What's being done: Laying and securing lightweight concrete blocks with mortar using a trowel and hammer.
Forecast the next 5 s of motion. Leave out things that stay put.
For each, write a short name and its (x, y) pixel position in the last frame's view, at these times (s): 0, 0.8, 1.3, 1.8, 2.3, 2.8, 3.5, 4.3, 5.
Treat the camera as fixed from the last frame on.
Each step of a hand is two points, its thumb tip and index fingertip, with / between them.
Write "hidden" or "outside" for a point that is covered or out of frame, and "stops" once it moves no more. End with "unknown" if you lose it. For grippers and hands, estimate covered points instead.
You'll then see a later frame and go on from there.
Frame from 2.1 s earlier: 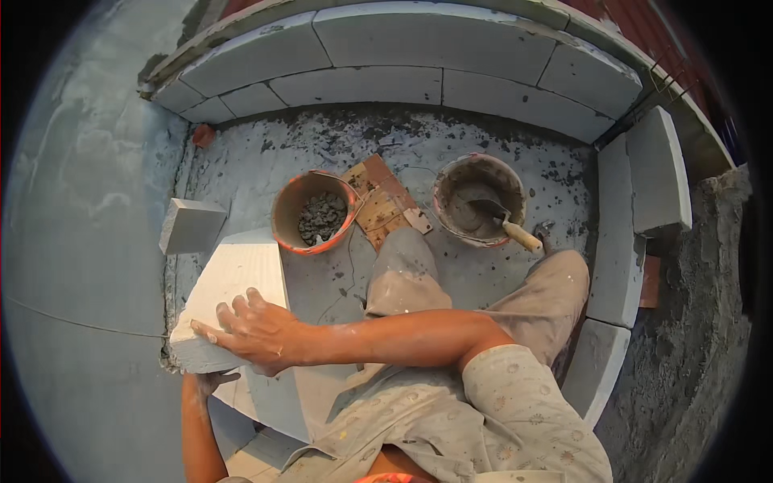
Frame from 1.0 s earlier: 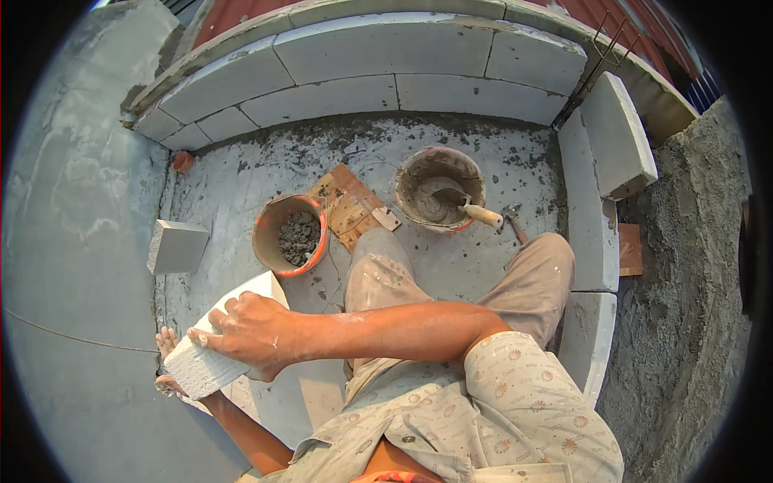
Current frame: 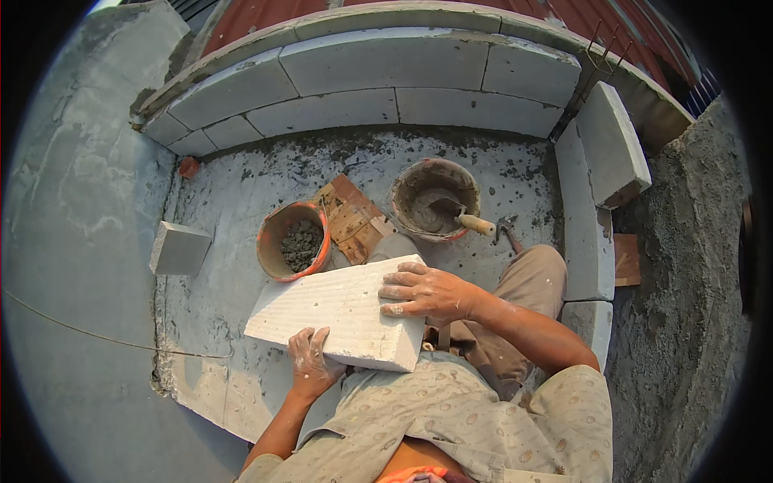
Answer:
large white concrete block: (342, 314) (391, 297) stops
mortar-coated bucket: (435, 199) (469, 205) (478, 220) (481, 212) (485, 215) (487, 215) (486, 217) (483, 220) (485, 225)
wooden-handled trowel: (460, 217) (499, 201) (474, 242) (532, 225) (624, 280) (611, 330) (616, 280) (578, 256) (474, 248)
left hand: (342, 365)/(324, 330) (435, 181)/(439, 195) (465, 189)/(469, 191) (449, 178)/(454, 186) (454, 180)/(457, 190) (454, 176)/(459, 184) (456, 180)/(459, 188) (464, 186)/(466, 192) (473, 195)/(477, 198)
right hand: (414, 314)/(383, 313) (525, 214)/(524, 209) (489, 273)/(487, 269) (502, 276)/(502, 267) (629, 317)/(632, 310) (610, 369)/(616, 357) (587, 309)/(603, 299) (566, 317)/(577, 312) (481, 278)/(484, 274)

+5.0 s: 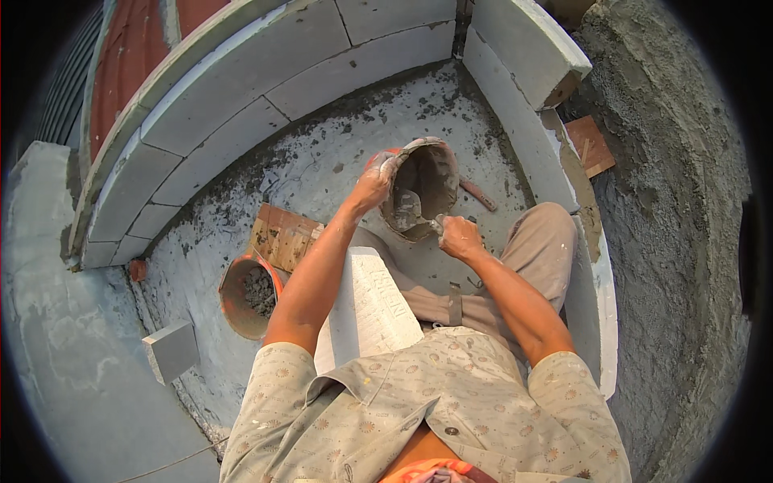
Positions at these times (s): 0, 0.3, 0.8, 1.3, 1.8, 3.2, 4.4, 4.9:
wooden-handled trowel: (419, 217) (422, 209) (593, 180) (608, 285) (600, 324) (610, 335) (451, 187) (633, 343)
left hand: (393, 161)/(400, 159) (379, 157)/(387, 162) (371, 153)/(381, 160) (371, 151)/(379, 153) (374, 150)/(383, 157) (381, 148)/(387, 154) (359, 156)/(372, 165) (359, 152)/(372, 153)
right hand: (445, 236)/(446, 229) (429, 249)/(434, 242) (565, 229)/(574, 224) (620, 310)/(627, 304) (589, 359)/(599, 352) (574, 369)/(586, 363) (462, 232)/(450, 218) (623, 386)/(631, 377)

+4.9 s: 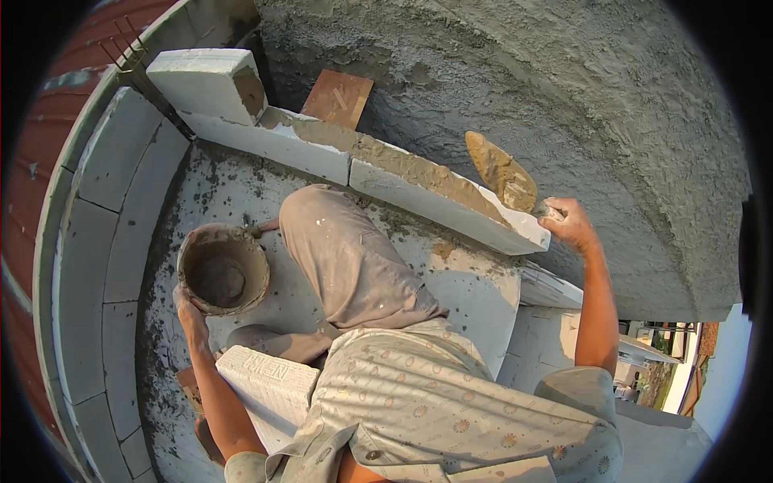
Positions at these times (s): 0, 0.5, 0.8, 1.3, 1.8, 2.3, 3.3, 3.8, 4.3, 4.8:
large white concrete block: (268, 394) (268, 394) (268, 394) (268, 394) (268, 394) (268, 394) (291, 414) (291, 404) (243, 434) (269, 203)
mortar-coated bucket: (223, 269) (228, 267) (227, 269) (229, 268) (226, 269) (227, 265) (202, 302) stops
wooden-handled trowel: (512, 185) (541, 233) (549, 242) (531, 255) (355, 170) (305, 143) (220, 297) stops
left hand: (179, 288)/(190, 278) (179, 280)/(194, 277) (180, 282)/(192, 276) (183, 281)/(194, 275) (184, 283)/(196, 279) (189, 278)/(199, 274) (299, 465)/(309, 469) (307, 469)/(321, 470) outside/(285, 476) (100, 355)/(102, 322)
right hand: (542, 222)/(542, 207) (569, 256)/(567, 250) (552, 273)/(556, 271) (512, 277)/(514, 284) (345, 194)/(351, 204) (311, 181)/(318, 174) (255, 375)/(247, 328) (248, 379)/(245, 331) (209, 439)/(147, 376) (578, 170)/(536, 86)

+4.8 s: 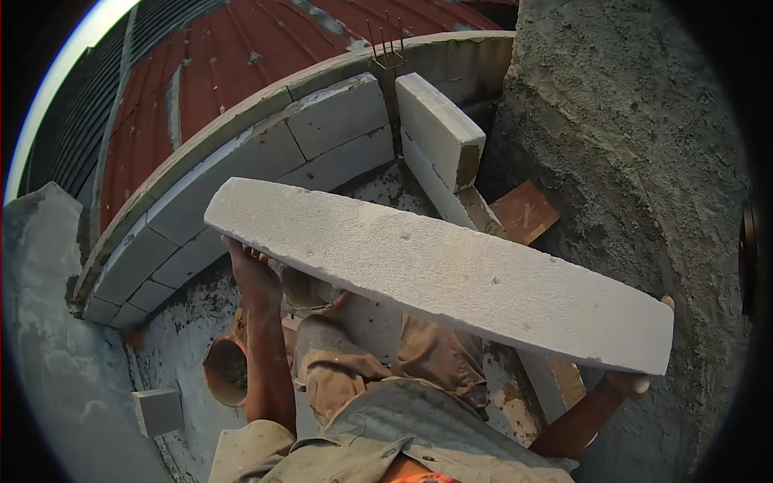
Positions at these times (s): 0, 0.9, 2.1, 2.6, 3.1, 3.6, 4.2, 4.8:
large white concrete block: (441, 275) (539, 264) (535, 275) (525, 289) (501, 291) (514, 292) (525, 248) (525, 248)
left hand: (221, 236)/(241, 219) (460, 161)/(470, 167) (466, 140)/(462, 145) (456, 138)/(438, 137) (443, 171)/(478, 143) (430, 167)/(465, 140) (385, 180)/(367, 143) (289, 333)/(286, 325)
right hand: (643, 393)/(663, 305) (622, 420)/(617, 390) (596, 402)/(589, 386) (567, 417)/(569, 414) (554, 400)/(559, 402) (568, 452)/(575, 457) (621, 389)/(635, 384) (418, 297)/(422, 280)

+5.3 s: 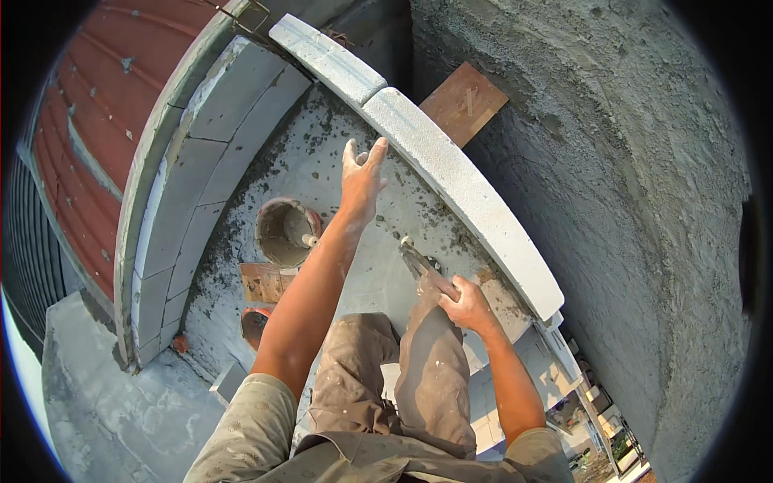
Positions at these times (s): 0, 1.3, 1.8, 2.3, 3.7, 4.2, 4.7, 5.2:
large white concrete block: (469, 193) (471, 214) (477, 220) (474, 216) (466, 194) stops
claw hammer: (428, 269) (482, 262) (504, 313) (529, 337) (359, 198) (353, 157) (345, 154) (350, 141)
left hand: (382, 146)/(354, 147) (406, 122)/(398, 136) (409, 118)/(402, 133) (413, 120)/(398, 135) (334, 58)/(322, 67) (336, 62)/(321, 70) (335, 61)/(315, 73) (330, 63)/(313, 72)
right hand: (438, 293)/(442, 283) (474, 290)/(483, 294) (483, 328)/(482, 329) (530, 340)/(519, 343) (378, 228)/(387, 222) (360, 178)/(370, 166) (362, 178)/(368, 167) (358, 172)/(373, 146)

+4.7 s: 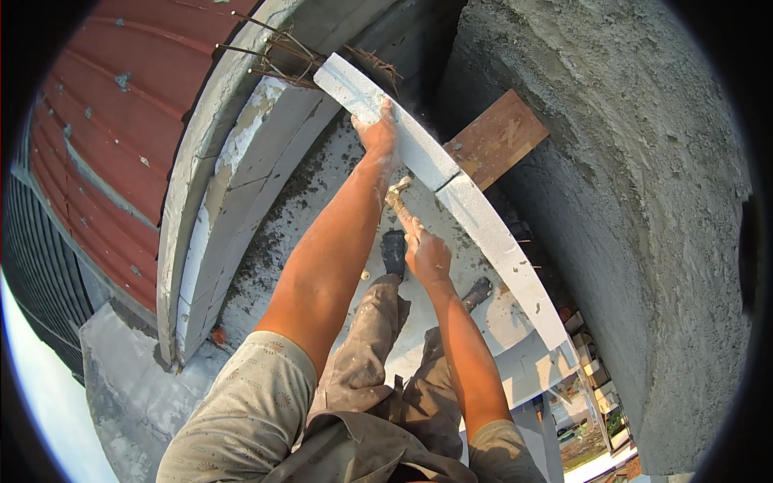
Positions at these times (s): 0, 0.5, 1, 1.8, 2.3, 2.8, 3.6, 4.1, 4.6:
claw hammer: (402, 210) (420, 229) (420, 210) (500, 156) (461, 91) (386, 55) (519, 294) (476, 318) (428, 260)
left hand: (388, 102)/(363, 106) (381, 100)/(359, 102) (376, 102)/(367, 104) (467, 163)/(425, 166) (464, 143)/(405, 147) (451, 135)/(389, 132) (439, 140)/(384, 139) (402, 358)/(384, 342) (378, 374)/(366, 367)
right hand: (419, 236)/(423, 221) (427, 259)/(440, 235) (427, 246)/(437, 234) (498, 151)/(495, 154) (481, 119)/(477, 91) (394, 94)/(385, 59) (506, 327)/(524, 303) (477, 338)/(479, 320) (428, 286)/(431, 260)

